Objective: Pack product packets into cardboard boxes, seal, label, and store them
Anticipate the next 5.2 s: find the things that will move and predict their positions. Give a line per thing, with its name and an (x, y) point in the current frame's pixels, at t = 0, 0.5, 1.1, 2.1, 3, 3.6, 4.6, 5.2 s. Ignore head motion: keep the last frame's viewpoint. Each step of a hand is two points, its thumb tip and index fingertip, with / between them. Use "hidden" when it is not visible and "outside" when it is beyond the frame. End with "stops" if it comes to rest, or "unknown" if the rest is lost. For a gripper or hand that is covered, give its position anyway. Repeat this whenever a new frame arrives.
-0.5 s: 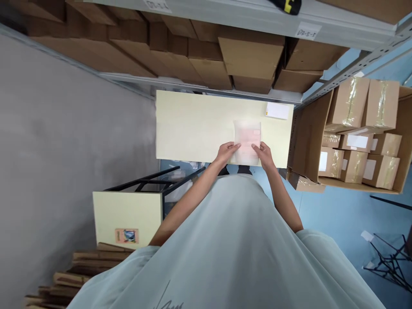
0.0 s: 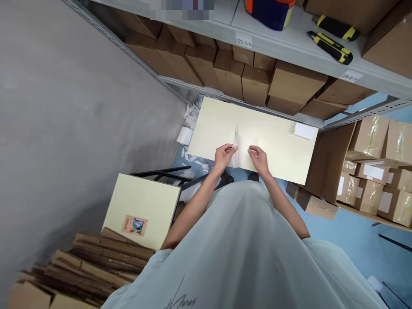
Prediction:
pink product packet in translucent wrap: (243, 148) (195, 145) (192, 128) (210, 117) (215, 117) stops
brown cardboard box with white label: hidden hidden hidden hidden outside outside outside (117, 222)
left hand: (238, 147)/(236, 148) (200, 153)/(204, 150) (188, 135)/(191, 133) (204, 122)/(204, 120) (46, 258)/(56, 246) outside outside (48, 272)/(95, 235)
right hand: (248, 149)/(249, 147) (200, 147)/(204, 149) (193, 131)/(202, 134) (215, 119)/(215, 120) (87, 187)/(102, 178) outside outside (184, 188)/(200, 176)

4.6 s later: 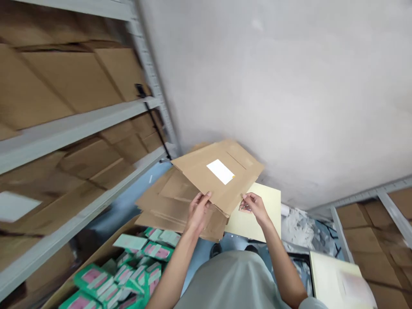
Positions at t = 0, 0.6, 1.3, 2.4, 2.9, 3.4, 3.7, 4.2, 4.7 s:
brown cardboard box with white label: (219, 174) (339, 261) outside outside outside outside outside outside outside
left hand: (211, 193)/(211, 191) (314, 230)/(307, 232) outside outside outside outside outside outside outside
right hand: (243, 195)/(243, 200) outside outside outside outside outside outside outside outside

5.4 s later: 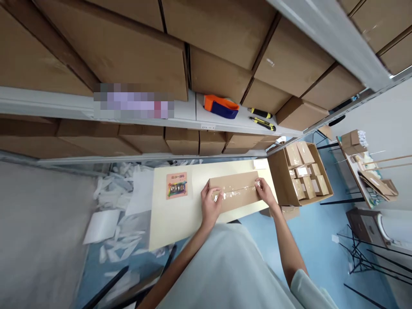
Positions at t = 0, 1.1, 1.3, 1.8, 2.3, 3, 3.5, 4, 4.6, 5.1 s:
orange and blue tape dispenser: (221, 106) (216, 108) (216, 111) (246, 178) (243, 199) (236, 229) (253, 211) (244, 180) (241, 185) (240, 190)
left hand: (221, 193)/(220, 191) (225, 155)/(230, 146) (225, 157)/(226, 149) (244, 198)/(243, 195) (239, 211)/(233, 194) (225, 223)/(226, 226) (191, 215)/(189, 219) (198, 196)/(200, 203) (199, 195)/(200, 200) (210, 193)/(209, 196)
right hand: (256, 185)/(255, 183) (227, 117)/(223, 107) (229, 122)/(225, 113) (253, 194)/(246, 188) (247, 214)/(245, 210) (237, 241)/(240, 230) (258, 221)/(263, 215) (248, 185)/(256, 183) (244, 190)/(250, 188) (243, 195)/(251, 193)

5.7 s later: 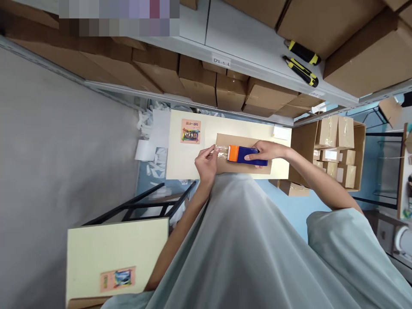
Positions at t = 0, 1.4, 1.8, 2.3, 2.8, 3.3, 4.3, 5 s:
brown cardboard box with white label: (243, 154) (231, 154) (236, 154) (236, 154) (236, 154) (236, 156) (257, 145) (239, 145)
orange and blue tape dispenser: (247, 155) (281, 158) (292, 149) (255, 43) (244, 29) (250, 36) stops
left hand: (218, 148)/(216, 145) (216, 148)/(209, 144) (235, 143)/(232, 133) (253, 88)/(257, 56) (237, 99)/(234, 79) (223, 154)/(206, 143) (228, 136)/(228, 124) (216, 165)/(216, 153)
right hand: (242, 163)/(254, 165) (280, 163)/(284, 164) (288, 153)/(293, 154) (261, 72)/(260, 64) (257, 52)/(257, 31) (273, 157)/(278, 146) (302, 149)/(291, 138) (258, 163)/(256, 160)

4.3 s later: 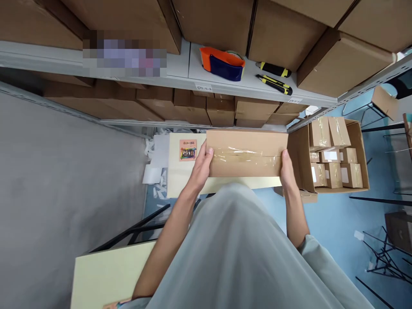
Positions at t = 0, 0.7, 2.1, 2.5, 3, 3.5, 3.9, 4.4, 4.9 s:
pink product packet in translucent wrap: (188, 150) (188, 150) (188, 150) (188, 150) (186, 151) (176, 149) (189, 145) (241, 170) (235, 162)
brown cardboard box with white label: (247, 154) (234, 156) (238, 160) stops
left hand: (210, 147)/(213, 137) (212, 178)/(212, 166) (205, 167)/(208, 162) (164, 166)/(166, 162) (162, 155)/(152, 156) (169, 153)/(171, 154) (200, 177)/(205, 162) (235, 166)/(238, 160) (227, 156)/(230, 159)
right hand: (285, 151)/(275, 142) (252, 171)/(251, 168) (271, 165)/(260, 163) (207, 164)/(209, 152) (195, 151)/(201, 151) (188, 151)/(187, 152) (194, 162)/(203, 159) (247, 164)/(242, 165) (243, 157)/(240, 158)

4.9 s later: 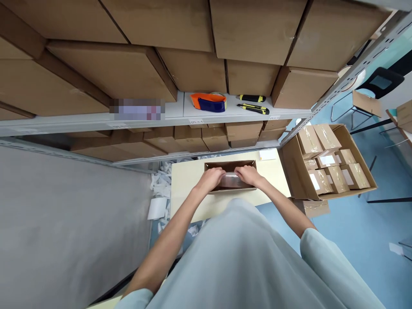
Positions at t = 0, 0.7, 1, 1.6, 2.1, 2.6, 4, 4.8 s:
brown cardboard box with white label: (230, 175) (230, 175) (230, 175) (230, 179) (229, 177) (229, 177) (221, 180) (221, 180)
left hand: (223, 175)/(226, 178) (220, 182)/(225, 178) (209, 187)/(200, 176) (217, 191)/(223, 187) (220, 179)/(207, 163) (212, 181)/(211, 180) (207, 151)/(211, 148) (205, 129)/(209, 125)
right hand: (238, 173)/(235, 175) (242, 178)/(238, 177) (256, 176)/(259, 173) (240, 191)/(242, 184) (247, 179)/(255, 160) (252, 176)/(251, 176) (233, 151)/(232, 146) (215, 111)/(210, 102)

